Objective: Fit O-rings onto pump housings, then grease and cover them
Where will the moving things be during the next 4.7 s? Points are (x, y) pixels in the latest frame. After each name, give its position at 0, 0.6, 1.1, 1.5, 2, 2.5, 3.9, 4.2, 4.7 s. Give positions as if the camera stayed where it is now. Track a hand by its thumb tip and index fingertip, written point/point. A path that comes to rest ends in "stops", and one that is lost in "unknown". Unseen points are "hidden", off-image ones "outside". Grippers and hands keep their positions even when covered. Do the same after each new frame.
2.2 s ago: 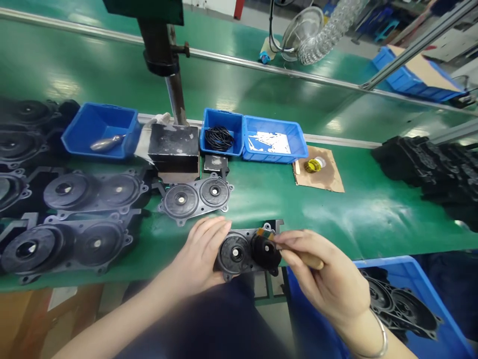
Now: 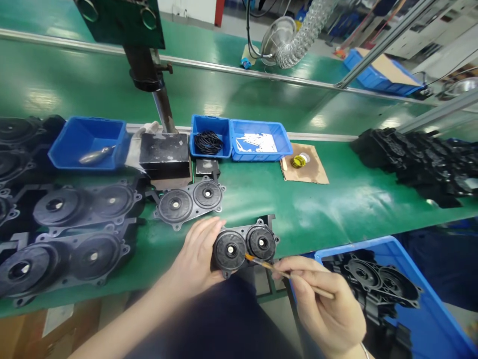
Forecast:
small wooden-handled brush: (285, 274) (277, 285) (287, 287) (288, 286) (292, 288) (285, 287) (220, 282) (214, 270) (240, 239)
black twin-chamber pump housing: (246, 247) (246, 247) (247, 248) (249, 247) (250, 250) (248, 248) (241, 249) (240, 248) (236, 247)
left hand: (232, 267)/(223, 224) (232, 263)/(224, 223) (233, 263)/(227, 225) (233, 268)/(235, 251) (235, 271)/(237, 257) (226, 270)/(226, 236) (230, 278)/(208, 225) (229, 277)/(208, 223) (229, 281)/(206, 223)
right hand: (292, 273)/(297, 278) (285, 298)/(291, 301) (290, 299)/(289, 303) (300, 310)/(296, 315) (302, 304)/(303, 311) (290, 315)/(281, 317) (230, 335)/(223, 331) (223, 329)/(217, 326) (247, 235)/(240, 241)

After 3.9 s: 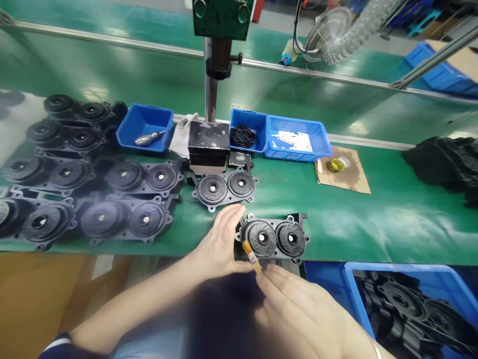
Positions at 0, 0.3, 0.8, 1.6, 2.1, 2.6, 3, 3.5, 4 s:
small wooden-handled brush: (255, 262) (249, 251) (283, 222) (269, 200) (288, 196) (305, 209) (309, 214) (310, 212) (299, 214)
left hand: (258, 265)/(245, 210) (257, 263)/(245, 209) (258, 267)/(243, 208) (257, 264)/(242, 205) (258, 261)/(247, 203) (258, 265)/(249, 209) (256, 264)/(250, 210) (256, 263)/(251, 204) (256, 261)/(253, 205)
right hand: (266, 308)/(257, 305) (258, 302)/(252, 299) (293, 221)/(286, 225) (269, 201)/(274, 194) (286, 193)/(295, 188) (300, 211)/(311, 205) (304, 212)/(312, 211) (305, 209)/(316, 209) (300, 216)/(307, 214)

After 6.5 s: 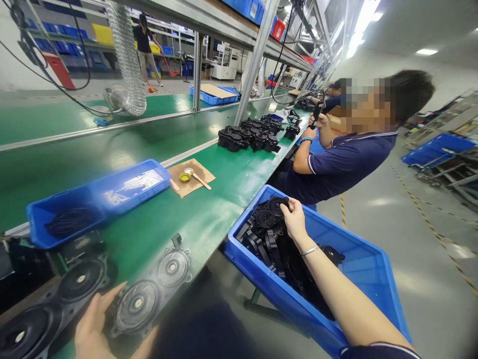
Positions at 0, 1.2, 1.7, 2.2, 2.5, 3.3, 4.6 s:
black twin-chamber pump housing: hidden (156, 285) (158, 284) (158, 285) (158, 285) (153, 285) (138, 310)
black pump cover with spout: (275, 209) (238, 199) (209, 220) (202, 220) (200, 221) (190, 219) (162, 281)
right hand: (283, 205)/(285, 198) (242, 208)/(232, 205) (219, 211)/(198, 224) (214, 211)/(196, 226) (213, 218)/(197, 227) (191, 225)/(180, 230) (169, 286)/(131, 292)

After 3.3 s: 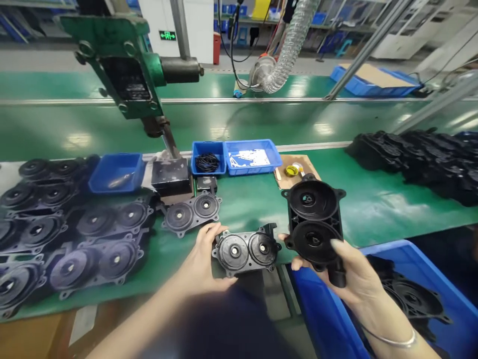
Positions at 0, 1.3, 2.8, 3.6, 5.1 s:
black twin-chamber pump housing: (248, 250) (239, 261) (232, 261) (230, 260) (230, 253)
black pump cover with spout: (314, 223) (246, 252) (238, 253) stops
left hand: (231, 275)/(222, 225) (232, 282)/(220, 225) (230, 278)/(231, 240) (228, 274)/(230, 242) (232, 268)/(210, 224)
right hand: (328, 234)/(302, 228) (262, 262)/(241, 244) (240, 272)/(233, 226) (234, 268)/(232, 226) (234, 273)/(229, 230)

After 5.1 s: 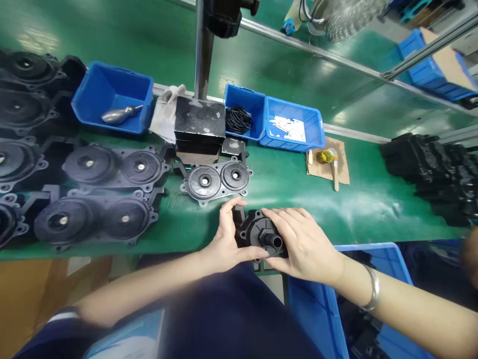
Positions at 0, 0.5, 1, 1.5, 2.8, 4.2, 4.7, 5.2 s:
black twin-chamber pump housing: (263, 237) (262, 232) (259, 226) (259, 234) (261, 237) (418, 210) (439, 199) hidden
black pump cover with spout: (270, 235) (269, 232) (265, 226) (265, 231) (269, 234) (437, 205) (458, 194) hidden
left hand: (267, 255)/(240, 200) (265, 248)/(242, 197) (264, 246)/(246, 201) (266, 248)/(239, 199) (258, 238)/(245, 201) unknown
right hand: (261, 255)/(263, 211) (263, 248)/(262, 211) (260, 242)/(261, 211) (263, 247)/(255, 212) (265, 245)/(266, 216) (419, 206)/(435, 206) (422, 197)/(474, 195) (420, 188)/(434, 178)

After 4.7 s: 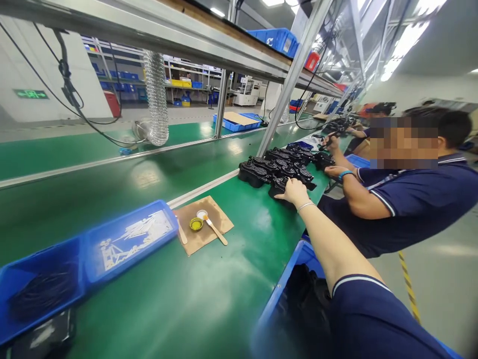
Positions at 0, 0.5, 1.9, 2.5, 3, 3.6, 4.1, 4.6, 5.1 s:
small wooden-handled brush: (215, 229) (215, 229) (213, 227) (211, 209) (202, 212) (206, 207) (218, 211) (215, 217) (217, 218)
right hand: (276, 196)/(288, 179) (252, 210)/(254, 195) (213, 237)/(206, 235) (205, 213)/(206, 211) (192, 215)/(198, 215) (199, 207)/(204, 208) (215, 202)/(215, 204) (213, 210)/(212, 212) (208, 223)/(216, 220)

